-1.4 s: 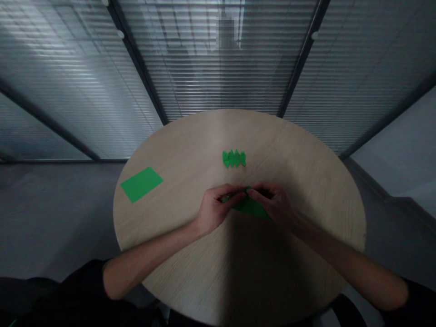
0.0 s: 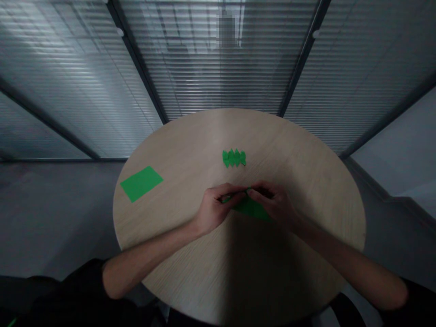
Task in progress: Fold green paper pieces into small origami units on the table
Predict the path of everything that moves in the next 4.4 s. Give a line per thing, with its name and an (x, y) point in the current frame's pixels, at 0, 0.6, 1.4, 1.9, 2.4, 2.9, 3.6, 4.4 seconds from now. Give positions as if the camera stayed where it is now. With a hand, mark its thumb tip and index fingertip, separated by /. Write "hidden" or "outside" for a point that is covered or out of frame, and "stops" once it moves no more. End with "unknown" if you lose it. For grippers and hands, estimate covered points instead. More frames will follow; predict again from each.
green folded paper sheet: (248, 205) (249, 204) (251, 200) (253, 195) (254, 192) (247, 203) (246, 206) (247, 198)
left hand: (244, 195)/(248, 191) (245, 196)/(248, 191) (247, 197)/(241, 203) (241, 196)/(235, 208) (232, 181)/(233, 196) (244, 201)/(243, 201) (245, 201)/(242, 205) (244, 196)/(242, 193)
right hand: (247, 192)/(246, 195) (248, 191)/(248, 195) (254, 185)/(255, 191) (257, 182)/(258, 188) (259, 180)/(260, 186) (247, 189)/(248, 195) (244, 191)/(247, 198) (250, 185)/(251, 192)

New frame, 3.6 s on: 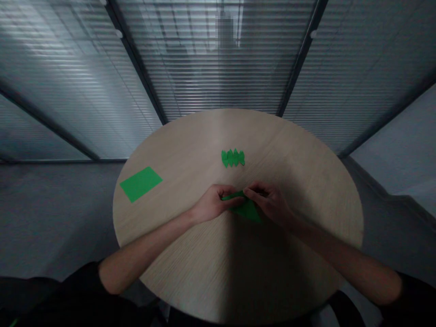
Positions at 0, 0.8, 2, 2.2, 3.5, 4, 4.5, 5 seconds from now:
green folded paper sheet: (245, 205) (246, 197) (238, 198) (239, 198) (239, 200) (239, 199) (241, 201) (240, 198)
left hand: (244, 200)/(241, 204) (243, 195)/(241, 192) (253, 209)/(250, 201) (255, 217)/(254, 207) (257, 224)/(252, 216) (253, 227)/(250, 220) (255, 236)/(234, 240) (248, 221)/(249, 211)

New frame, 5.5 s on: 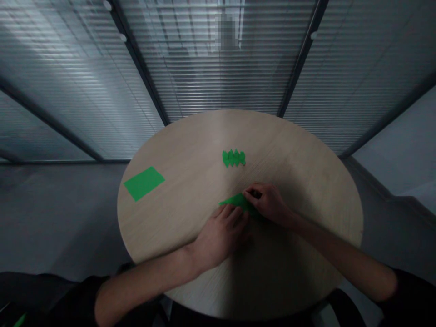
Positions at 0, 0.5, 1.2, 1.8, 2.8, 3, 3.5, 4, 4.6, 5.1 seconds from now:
left hand: (249, 236)/(247, 220) (252, 243)/(248, 216) (257, 247)/(257, 223) (264, 256)/(262, 225) (251, 246)/(238, 213) (248, 246)/(239, 211) (253, 233)/(248, 215) (254, 245)/(251, 221) (257, 245)/(250, 220) (264, 251)/(255, 223)

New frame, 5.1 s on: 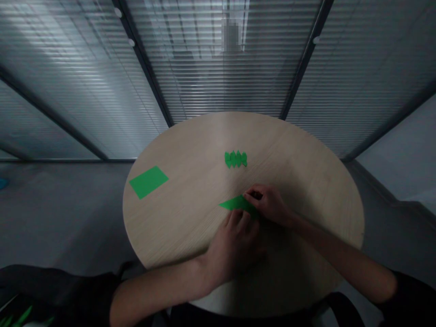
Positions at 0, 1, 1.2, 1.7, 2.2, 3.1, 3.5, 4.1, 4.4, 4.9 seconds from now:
green folded paper sheet: (241, 203) (242, 205) (242, 205) (243, 206) (244, 200) (245, 198) (246, 192) (246, 189) (245, 190) (242, 182)
left hand: (264, 252)/(256, 224) (259, 252)/(252, 217) (256, 253)/(245, 216) (251, 251)/(240, 213) (239, 195)/(238, 196) (239, 199)/(241, 190) (234, 195)/(240, 179) (231, 195)/(234, 193) (234, 200)/(239, 194) (233, 189)/(235, 188)
right hand: (244, 195)/(244, 198) (245, 195)/(244, 198) (244, 195)/(244, 198) (244, 195)/(244, 198) (247, 188)/(247, 194) (246, 193)/(250, 197) (249, 184)/(249, 191) (253, 180)/(255, 183) (255, 183)/(253, 175) (257, 193)/(248, 186)

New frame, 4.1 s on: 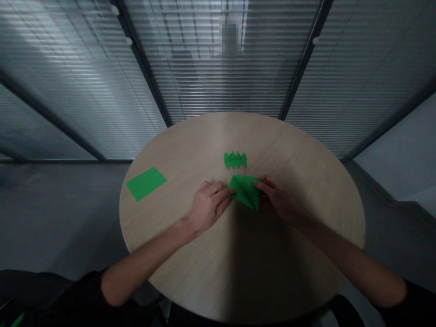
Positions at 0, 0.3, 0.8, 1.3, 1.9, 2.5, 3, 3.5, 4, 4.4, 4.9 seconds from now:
green folded paper sheet: (245, 191) (245, 191) (242, 184) (241, 184) (240, 187) (243, 197) (243, 203) stops
left hand: (230, 196)/(234, 194) (234, 201)/(239, 195) (233, 191)/(235, 189) (235, 194)/(226, 194) (237, 194)/(231, 180) (243, 198)/(238, 198) (244, 197)/(239, 202) stops
right hand: (253, 182)/(255, 184) (254, 184)/(253, 176) (257, 194)/(248, 187) (251, 191)/(251, 192) (248, 193)/(252, 192) (245, 196)/(248, 201) stops

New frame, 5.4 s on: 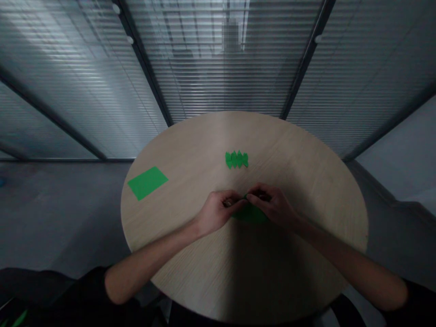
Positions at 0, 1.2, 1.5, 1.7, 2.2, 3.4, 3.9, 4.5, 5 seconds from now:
green folded paper sheet: (248, 210) (250, 209) (250, 208) (250, 203) (250, 203) (249, 206) (249, 205) (246, 204) (242, 199)
left hand: (246, 202)/(243, 207) (249, 203)/(244, 212) (248, 202)/(246, 205) (247, 200)/(243, 203) (246, 198)/(241, 205) (244, 200)/(241, 206) (244, 200)/(241, 205) (238, 199)/(236, 195) (254, 232)/(254, 216)
right hand: (247, 196)/(247, 199) (248, 195)/(248, 200) (249, 193)/(249, 198) (252, 189)/(253, 194) (252, 188)/(254, 194) (251, 194)/(252, 198) (252, 193)/(253, 197) (248, 193)/(249, 198) (247, 192)/(248, 197)

